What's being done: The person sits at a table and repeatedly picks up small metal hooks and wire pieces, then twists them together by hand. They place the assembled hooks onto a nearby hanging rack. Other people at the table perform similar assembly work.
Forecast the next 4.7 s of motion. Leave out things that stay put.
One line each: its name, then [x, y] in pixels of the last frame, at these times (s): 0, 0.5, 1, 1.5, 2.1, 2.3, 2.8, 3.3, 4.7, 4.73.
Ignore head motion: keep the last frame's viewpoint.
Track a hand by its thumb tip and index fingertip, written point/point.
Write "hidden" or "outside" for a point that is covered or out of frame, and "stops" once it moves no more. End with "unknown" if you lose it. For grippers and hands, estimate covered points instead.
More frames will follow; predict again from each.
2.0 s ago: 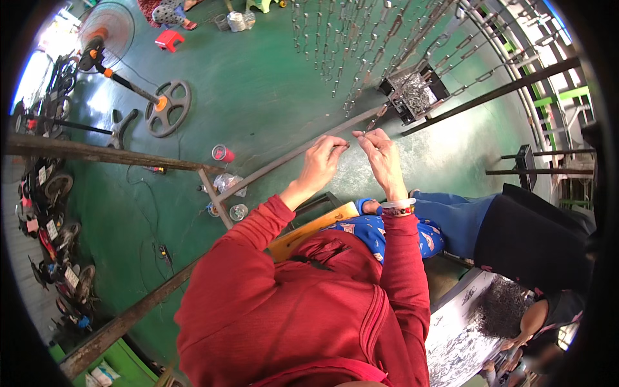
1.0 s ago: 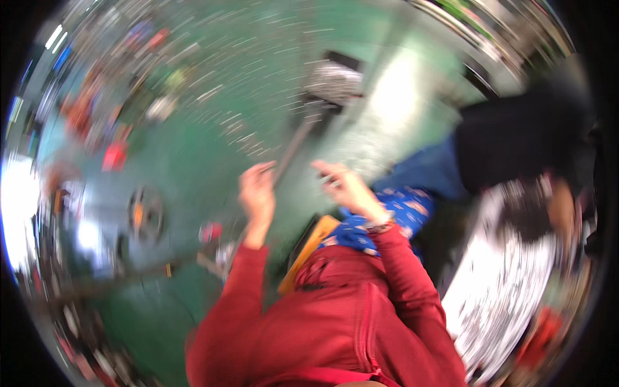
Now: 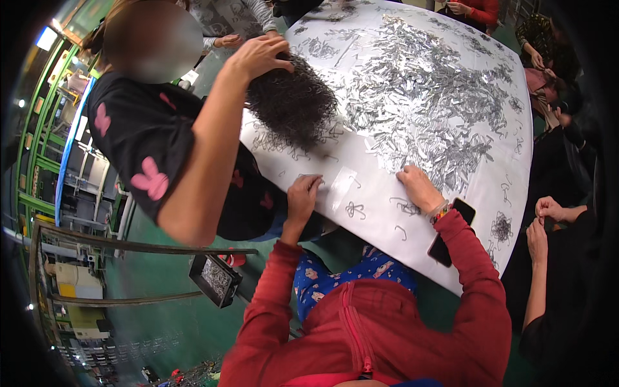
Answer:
small bunch of linked wire hooks and silver clips: [357, 184] [357, 184] [356, 181] [373, 210] [358, 216] [357, 218] [371, 226] [354, 230] [342, 238] [341, 239]
left hand: [319, 180]/[318, 176] [327, 158]/[327, 156] [352, 176]/[353, 174] [373, 210]/[372, 205] [352, 216]/[353, 213] [351, 221]/[352, 219] [369, 229]/[368, 225] [349, 233]/[348, 230] [342, 243]/[339, 238] [341, 243]/[339, 237]
right hand: [408, 183]/[403, 181] [406, 179]/[405, 174] [436, 198]/[435, 188] [379, 215]/[376, 205] [443, 186]/[442, 178] [444, 190]/[441, 182] [388, 213]/[385, 204] [360, 228]/[359, 221] [350, 243]/[347, 233] [350, 243]/[347, 234]

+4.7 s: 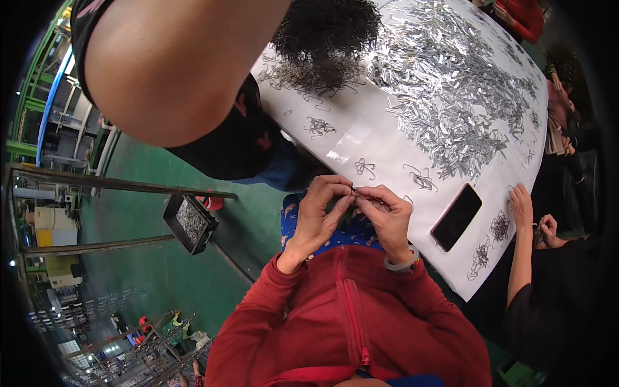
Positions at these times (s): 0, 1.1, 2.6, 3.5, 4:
small bunch of linked wire hooks and silver clips: [354, 193] [338, 185] [342, 201] [346, 187] [343, 193]
left hand: [351, 199]/[349, 192] [332, 189]/[330, 186] [328, 172]/[326, 164] [338, 184]/[337, 179] [340, 191]/[337, 187]
right hand: [358, 201]/[357, 190] [410, 131]/[405, 125] [346, 203]/[342, 190] [352, 198]/[348, 184] [351, 198]/[347, 186]

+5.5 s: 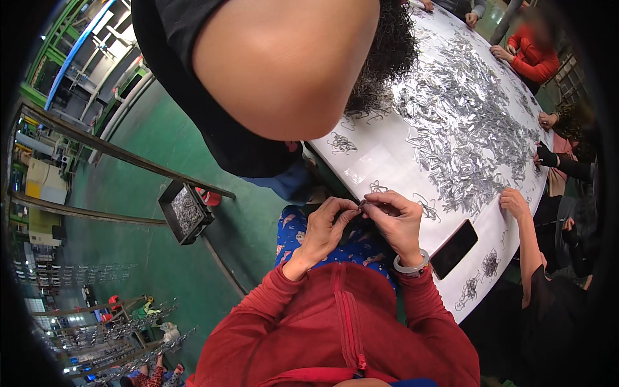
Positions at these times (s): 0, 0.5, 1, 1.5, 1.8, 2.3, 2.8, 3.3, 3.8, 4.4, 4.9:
small bunch of linked wire hooks and silver clips: [362, 207] [353, 210] [352, 222] [360, 211] [356, 214] [343, 209] [346, 212] [347, 214] [360, 207] [355, 214] [353, 234]
left hand: [354, 212]/[353, 206] [330, 175]/[330, 165] [342, 131]/[342, 127] [356, 214]/[353, 209] [349, 213]/[347, 209] [340, 210]/[337, 207] [342, 214]/[341, 210] [344, 216]/[343, 213] [353, 212]/[353, 208] [338, 210]/[330, 186] [342, 115]/[344, 116]
right hand: [368, 206]/[366, 198] [355, 213]/[355, 203] [356, 223]/[354, 213] [361, 216]/[362, 207] [372, 210]/[375, 193] [422, 162]/[418, 161] [425, 149]/[427, 148] [390, 159]/[394, 159] [369, 204]/[366, 192] [361, 218]/[359, 210] [353, 235]/[352, 227]

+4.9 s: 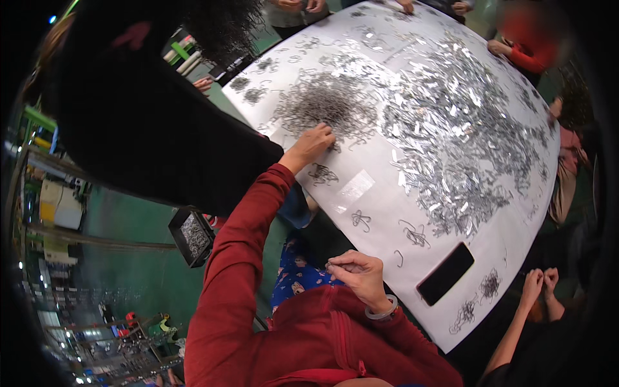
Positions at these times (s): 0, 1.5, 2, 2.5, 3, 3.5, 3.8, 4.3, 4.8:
small bunch of linked wire hooks and silver clips: [330, 267] [317, 241] [315, 246] [316, 246] [331, 242] [325, 240] [321, 245] [323, 258] [332, 245]
left hand: [327, 141]/[330, 141] [315, 247]/[313, 242] [307, 243]/[307, 240] [309, 242]/[310, 240] [324, 247]/[326, 242] [320, 247]/[319, 240] [308, 202]/[308, 195] [335, 145]/[335, 143] [326, 247]/[326, 243]
right hand: [331, 268]/[329, 261] [322, 249]/[319, 239] [409, 181]/[407, 179] [383, 194]/[380, 188] [335, 242]/[334, 229] [329, 241]/[328, 231] [322, 247]/[319, 239] [327, 259]/[323, 251] [337, 248]/[335, 241]

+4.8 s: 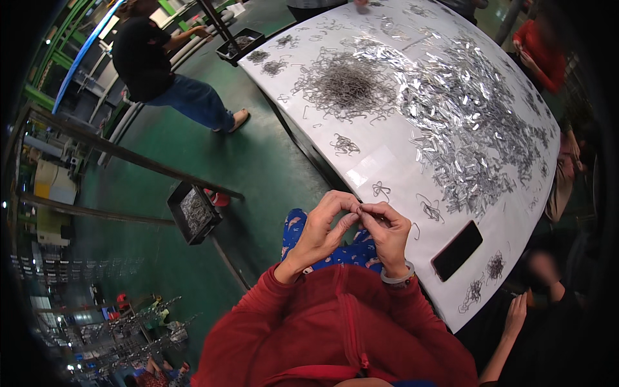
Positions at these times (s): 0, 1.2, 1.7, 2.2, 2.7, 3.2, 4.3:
small bunch of linked wire hooks and silver clips: [359, 210] [343, 216] [363, 205] [370, 198] [367, 202] [362, 199] [342, 222]
left hand: [354, 211]/[355, 207] [338, 210]/[340, 208] [356, 209]/[357, 205] [362, 208]/[363, 204] [361, 209]/[361, 205] [356, 208]/[355, 203] [314, 131]/[310, 126]
right hand: [362, 214]/[361, 207] [435, 164]/[434, 155] [372, 186]/[369, 178] [376, 183]/[368, 180] [368, 188]/[361, 178] [365, 197]/[363, 183] [346, 222]/[342, 215]

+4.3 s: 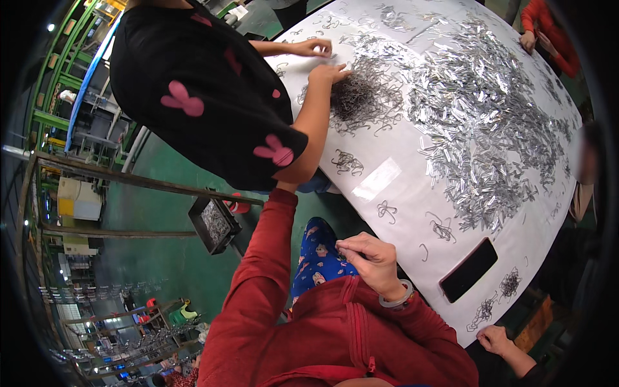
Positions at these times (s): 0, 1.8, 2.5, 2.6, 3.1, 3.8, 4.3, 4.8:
small bunch of linked wire hooks and silver clips: [339, 251] [342, 241] [358, 240] [358, 240] [350, 238] [349, 271] [339, 289] [343, 282]
left hand: [319, 143]/[314, 138] [328, 234]/[329, 232] [353, 243]/[354, 241] [352, 242]/[353, 238] [340, 234]/[343, 225] [349, 125]/[349, 117] [414, 201]/[416, 196] [374, 125]/[369, 122]
right hand: [344, 249]/[340, 244] [439, 193]/[437, 189] [364, 244]/[360, 229] [364, 242]/[362, 228] [357, 241]/[355, 232] [353, 275]/[351, 268] [341, 293]/[338, 286] [347, 285]/[343, 278]

